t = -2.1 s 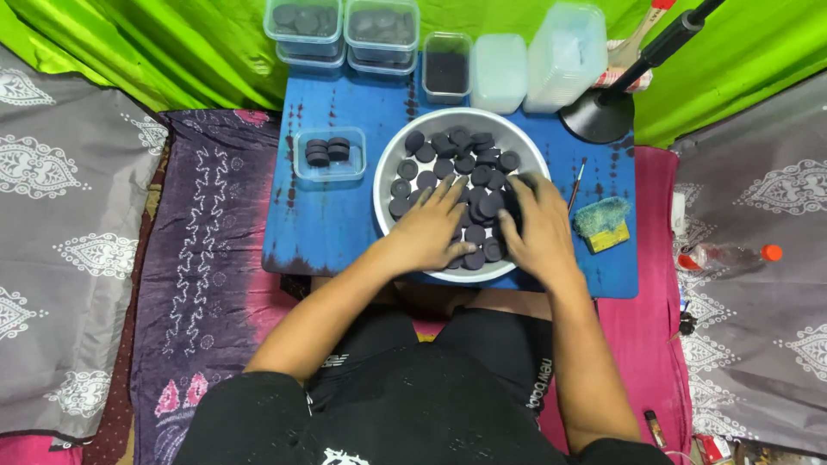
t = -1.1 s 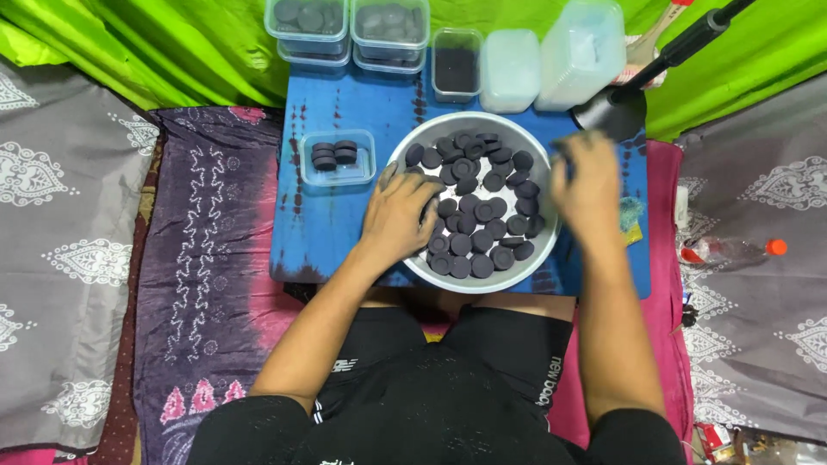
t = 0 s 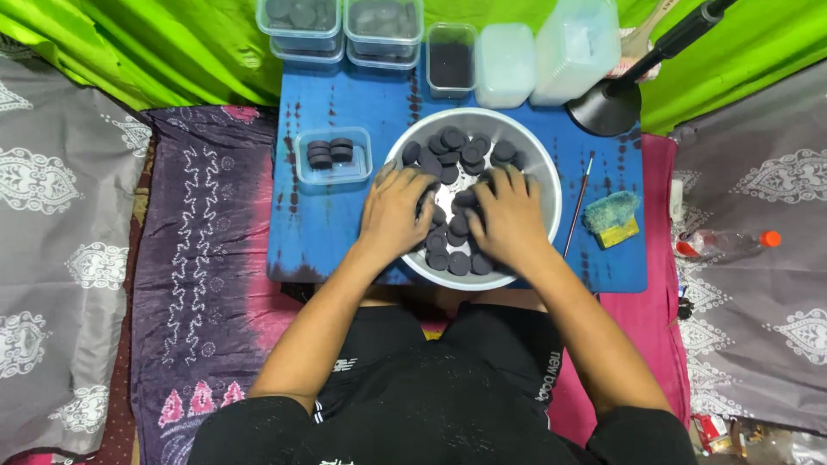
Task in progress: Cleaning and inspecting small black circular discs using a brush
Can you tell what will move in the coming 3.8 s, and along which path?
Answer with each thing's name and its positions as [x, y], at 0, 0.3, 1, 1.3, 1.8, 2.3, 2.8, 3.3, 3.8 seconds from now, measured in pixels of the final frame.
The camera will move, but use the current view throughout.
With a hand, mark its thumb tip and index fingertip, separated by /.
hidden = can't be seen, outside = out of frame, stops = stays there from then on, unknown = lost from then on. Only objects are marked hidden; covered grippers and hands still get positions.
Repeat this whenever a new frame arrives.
left hand: [433, 196]/[437, 181] [433, 191]/[438, 177] [440, 196]/[439, 179] [439, 195]/[437, 177] [465, 233]/[474, 182] [469, 221]/[481, 199] [426, 187]/[441, 175] [440, 184]/[445, 176] [436, 186]/[434, 181]
right hand: [470, 217]/[477, 188] [453, 239]/[450, 193] [466, 242]/[450, 206] [468, 233]/[466, 197] [547, 205]/[541, 201] [505, 228]/[512, 193] [475, 242]/[472, 210] [563, 208]/[554, 198] [560, 216]/[560, 218]

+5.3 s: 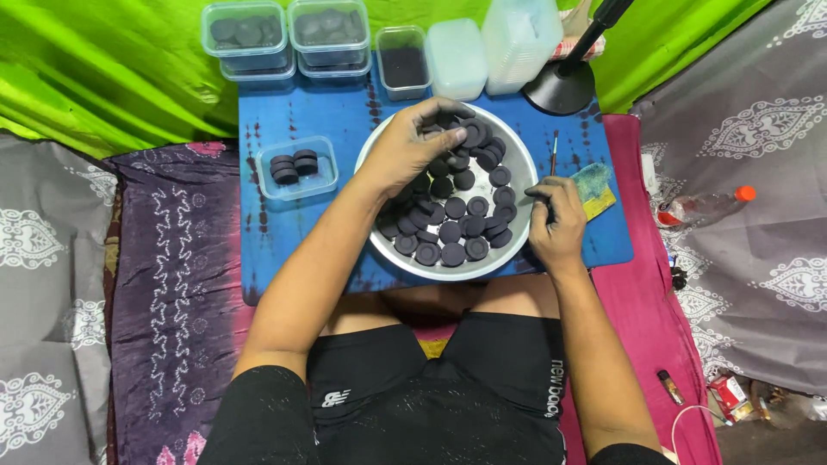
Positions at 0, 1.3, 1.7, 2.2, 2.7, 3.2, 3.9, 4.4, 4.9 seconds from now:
small black disc: hidden hidden hidden hidden [498, 184] [479, 184] hidden hidden hidden
left hand: [463, 132]/[467, 108] [432, 127]/[434, 122] [444, 140]/[448, 133] [436, 128]/[441, 126] [436, 130]/[442, 127] [462, 184]/[472, 156] [407, 99]/[409, 116] [402, 97]/[401, 111] [407, 102]/[409, 109]
right hand: [543, 193]/[530, 193] [474, 177]/[476, 144] [475, 176]/[478, 141] [502, 210]/[497, 179] [501, 201]/[500, 183] [472, 198]/[502, 169] [448, 196]/[443, 171] [455, 198]/[449, 176] [420, 190]/[397, 163]

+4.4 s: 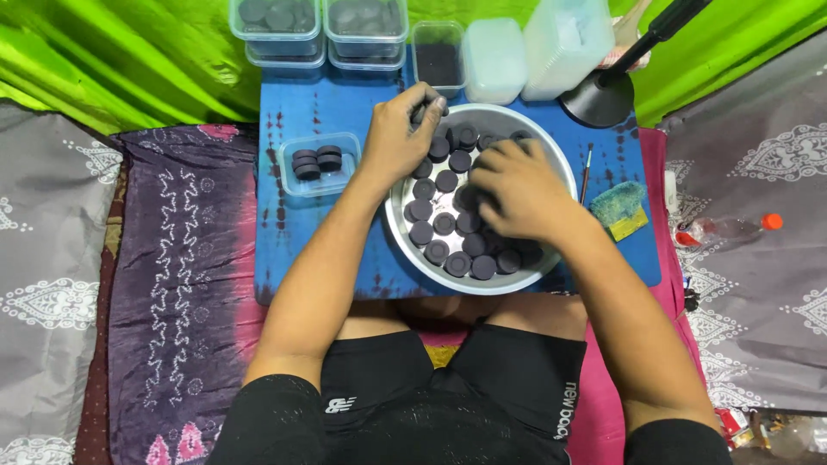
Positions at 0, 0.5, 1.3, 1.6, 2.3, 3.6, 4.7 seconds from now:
small black disc: hidden hidden [489, 172] [494, 161] [474, 123] [475, 134] [473, 142]
left hand: [442, 100]/[439, 115] [446, 105]/[448, 113] [454, 115]/[457, 123] [478, 135]/[478, 132] [468, 119]/[450, 145] [462, 124]/[471, 144] [472, 141]/[466, 148]
right hand: [484, 210]/[479, 185] [451, 199]/[429, 169] [496, 182]/[484, 149] [507, 165]/[500, 125] [478, 126]/[478, 133] [480, 126]/[486, 140] [487, 128]/[485, 153]

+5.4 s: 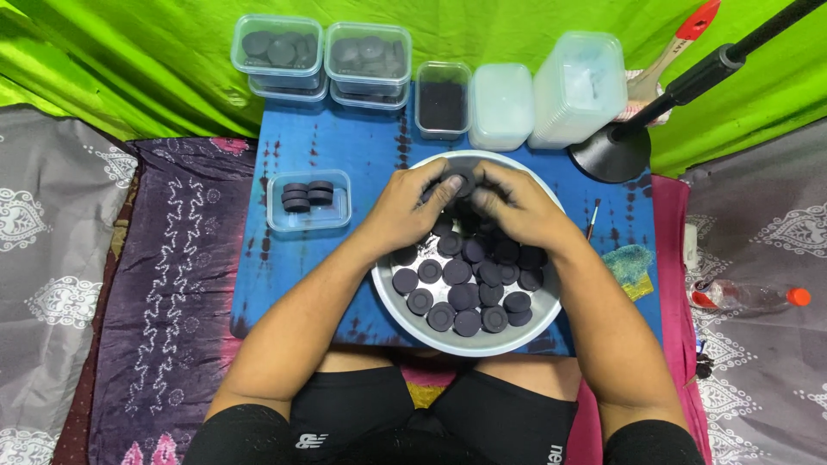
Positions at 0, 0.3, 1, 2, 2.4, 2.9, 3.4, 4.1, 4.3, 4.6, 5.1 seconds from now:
left hand: [459, 181]/[451, 191] [463, 183]/[455, 189] [464, 200]/[459, 197] [466, 205]/[454, 209] [467, 211]/[453, 211] [457, 195]/[458, 182] [454, 188]/[459, 181] [459, 192]/[448, 198] [463, 194]/[451, 196] [459, 191]/[453, 197] [462, 198]/[456, 189]
right hand: [470, 194]/[473, 193] [466, 195]/[471, 193] [484, 178]/[481, 198] [483, 182]/[478, 204] [476, 190]/[454, 196] [491, 179]/[476, 185] [471, 193]/[479, 180] [470, 192]/[475, 183] [467, 196]/[469, 197] [466, 211]/[464, 195] [481, 189]/[462, 188]

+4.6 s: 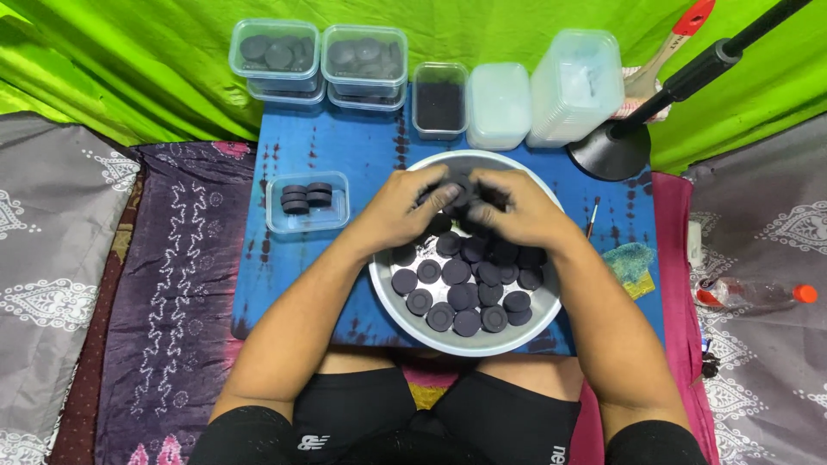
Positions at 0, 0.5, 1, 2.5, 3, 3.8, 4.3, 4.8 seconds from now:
thin red-handled paintbrush: [592, 223] [592, 223] [592, 223] [600, 287] [596, 173] [571, 173] [564, 183] [563, 185]
small black disc: [459, 192] [457, 189] [442, 167] [457, 189] stops
left hand: [455, 191]/[449, 197] [458, 198]/[452, 189] [440, 169]/[454, 143] [462, 202]/[471, 168] [462, 203]/[469, 160] [460, 205]/[459, 150] [458, 199]/[457, 166] [458, 198]/[458, 167]
right hand: [462, 212]/[461, 195] [478, 189]/[458, 188] [587, 236]/[603, 215] [586, 247]/[555, 231] [516, 173]/[504, 174] [488, 171]/[483, 173] [482, 184]/[481, 186] [489, 176]/[488, 177]

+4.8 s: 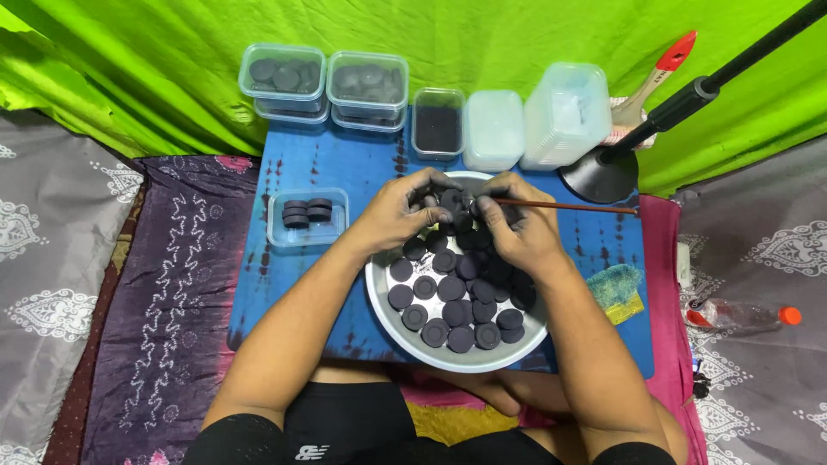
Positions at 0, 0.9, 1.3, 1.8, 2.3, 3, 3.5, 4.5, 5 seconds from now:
right hand: [484, 195]/[483, 197] [483, 194]/[482, 200] [477, 203]/[477, 209] [483, 192]/[478, 196] [475, 201]/[470, 203] [473, 205]/[471, 209] [480, 207]/[479, 210] [480, 201]/[473, 201] [479, 203]/[474, 204]

